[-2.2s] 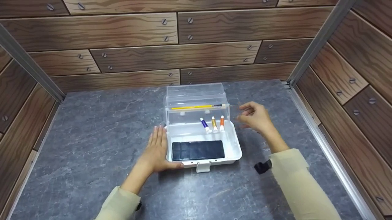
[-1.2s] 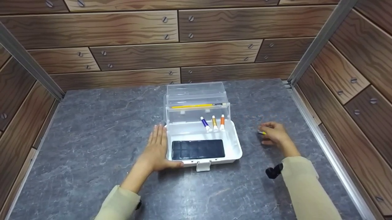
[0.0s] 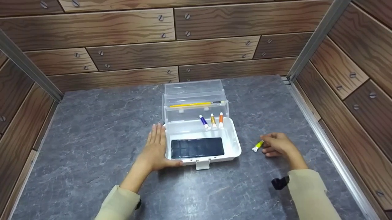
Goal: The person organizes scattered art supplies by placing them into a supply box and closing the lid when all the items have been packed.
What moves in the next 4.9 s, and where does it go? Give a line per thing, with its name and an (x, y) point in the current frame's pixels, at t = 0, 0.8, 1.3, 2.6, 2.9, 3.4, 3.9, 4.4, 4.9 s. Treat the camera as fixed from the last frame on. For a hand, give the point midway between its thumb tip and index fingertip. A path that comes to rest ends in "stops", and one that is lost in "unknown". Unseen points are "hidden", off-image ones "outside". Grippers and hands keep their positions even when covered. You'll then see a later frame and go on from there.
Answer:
yellow paint tube: (258, 145) (253, 140) (253, 139) (244, 126) (239, 123) (230, 119) (217, 117) (207, 117) (203, 116)
right hand: (264, 139) (253, 139) (254, 140) (246, 127) (241, 125) (232, 120) (219, 119) (210, 119) (206, 118)

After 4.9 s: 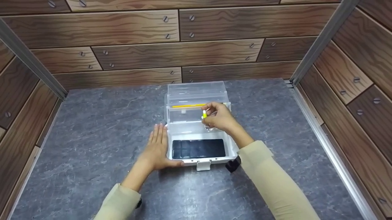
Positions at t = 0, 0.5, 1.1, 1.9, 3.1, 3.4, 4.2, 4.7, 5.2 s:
yellow paint tube: (205, 117) (201, 118) (198, 119) (195, 121) (195, 123) (198, 118) stops
left hand: (181, 146) (181, 146) (181, 146) (181, 146) (181, 146) (176, 132) (163, 104) (173, 100) (179, 103)
right hand: (208, 119) (205, 120) (202, 122) (201, 123) (205, 120) (230, 105) (236, 97) (232, 98) (229, 100)

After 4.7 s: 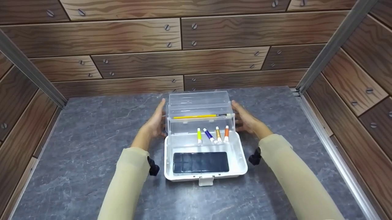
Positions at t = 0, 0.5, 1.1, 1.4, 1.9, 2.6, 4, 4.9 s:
left hand: (174, 110) (180, 113) (180, 112) (177, 109) (176, 110) (171, 102) (174, 98) (174, 97)
right hand: (236, 108) (233, 110) (234, 110) (236, 108) (239, 108) (242, 104) (242, 97) (241, 94)

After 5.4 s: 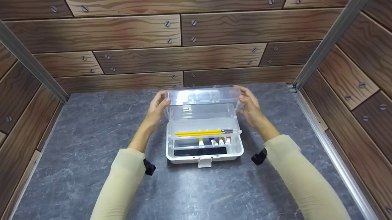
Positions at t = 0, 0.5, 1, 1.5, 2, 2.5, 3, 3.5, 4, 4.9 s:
white supply box with clear hinged lid: (204, 129) (204, 133) (204, 135) stops
left hand: (177, 100) (179, 110) (182, 125) (184, 135) (188, 145) (189, 148) (216, 137) stops
right hand: (241, 96) (242, 108) (242, 122) (241, 132) (241, 142) (240, 145) (240, 144) (241, 158) (219, 168) (214, 166)

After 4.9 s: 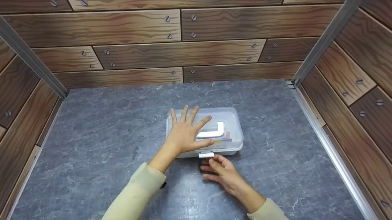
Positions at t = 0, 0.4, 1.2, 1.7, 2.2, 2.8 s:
right hand: (213, 160) (213, 155) (220, 145) (216, 143) stops

